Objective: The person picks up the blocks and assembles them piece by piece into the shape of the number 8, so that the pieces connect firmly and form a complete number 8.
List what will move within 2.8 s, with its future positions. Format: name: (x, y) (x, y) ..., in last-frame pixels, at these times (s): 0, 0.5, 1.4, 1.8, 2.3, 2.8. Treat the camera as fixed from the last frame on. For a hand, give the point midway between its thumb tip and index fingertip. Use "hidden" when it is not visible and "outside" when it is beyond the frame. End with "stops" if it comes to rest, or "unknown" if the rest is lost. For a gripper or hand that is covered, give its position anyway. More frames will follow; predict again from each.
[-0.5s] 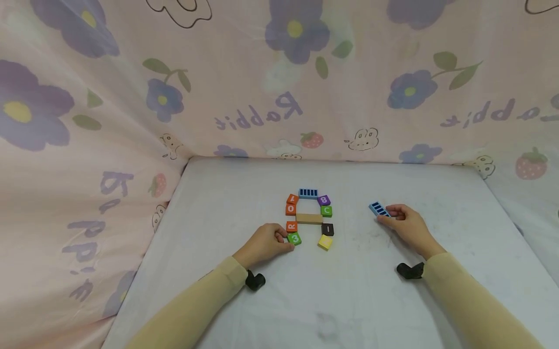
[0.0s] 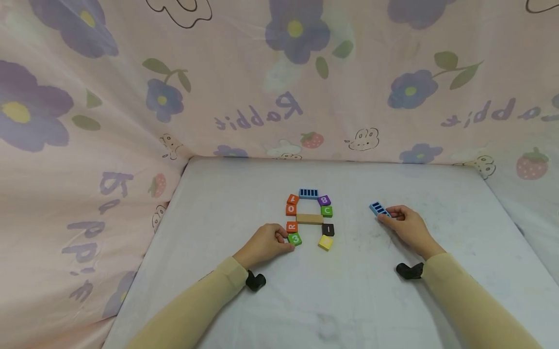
blue striped rectangular block: (381, 210) (380, 211) (364, 212) (323, 235) (310, 246) (311, 249)
right hand: (388, 214) (388, 215) (371, 216) (330, 240) (316, 251) (316, 254)

